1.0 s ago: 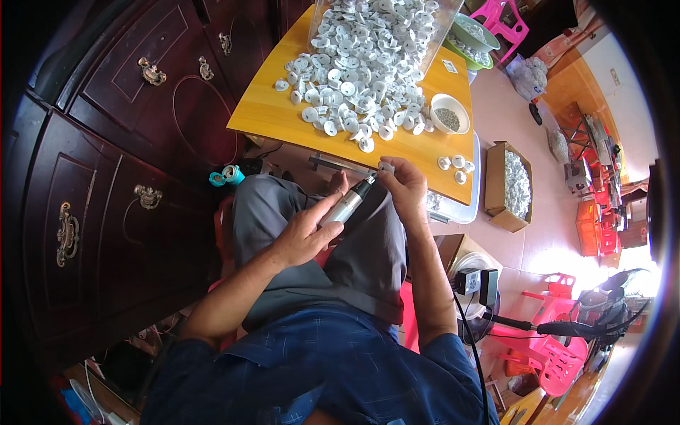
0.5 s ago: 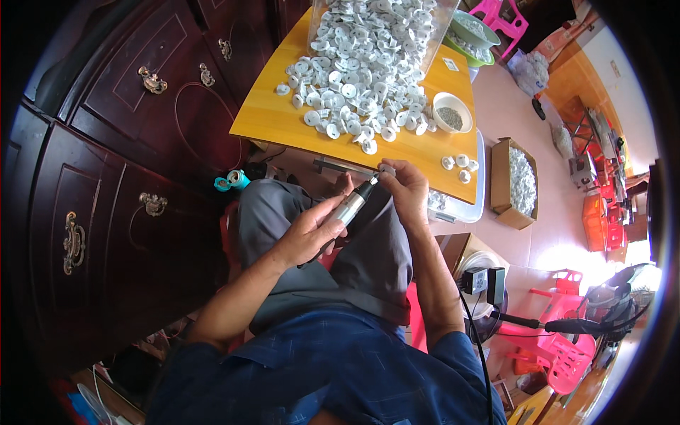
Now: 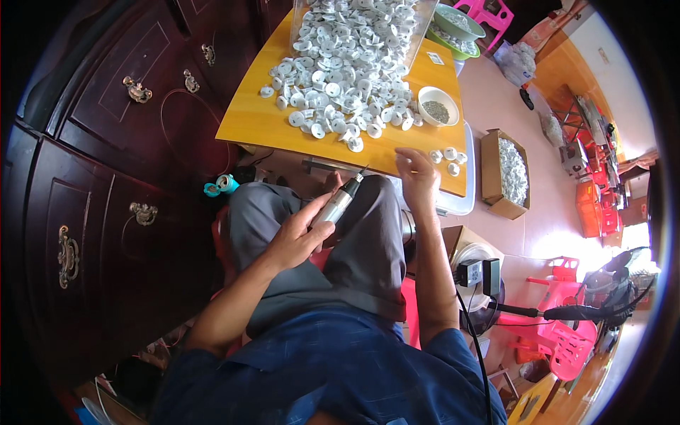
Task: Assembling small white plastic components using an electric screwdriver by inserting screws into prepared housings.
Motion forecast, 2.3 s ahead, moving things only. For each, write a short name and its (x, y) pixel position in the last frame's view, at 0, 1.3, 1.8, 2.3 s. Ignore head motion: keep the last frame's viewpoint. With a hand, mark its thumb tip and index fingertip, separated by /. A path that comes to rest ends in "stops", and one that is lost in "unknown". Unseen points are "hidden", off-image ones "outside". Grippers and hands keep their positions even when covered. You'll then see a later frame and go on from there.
right hand: (400, 162)/(399, 154) (429, 112)/(428, 109) (412, 118)/(412, 117) (375, 157)/(375, 157)

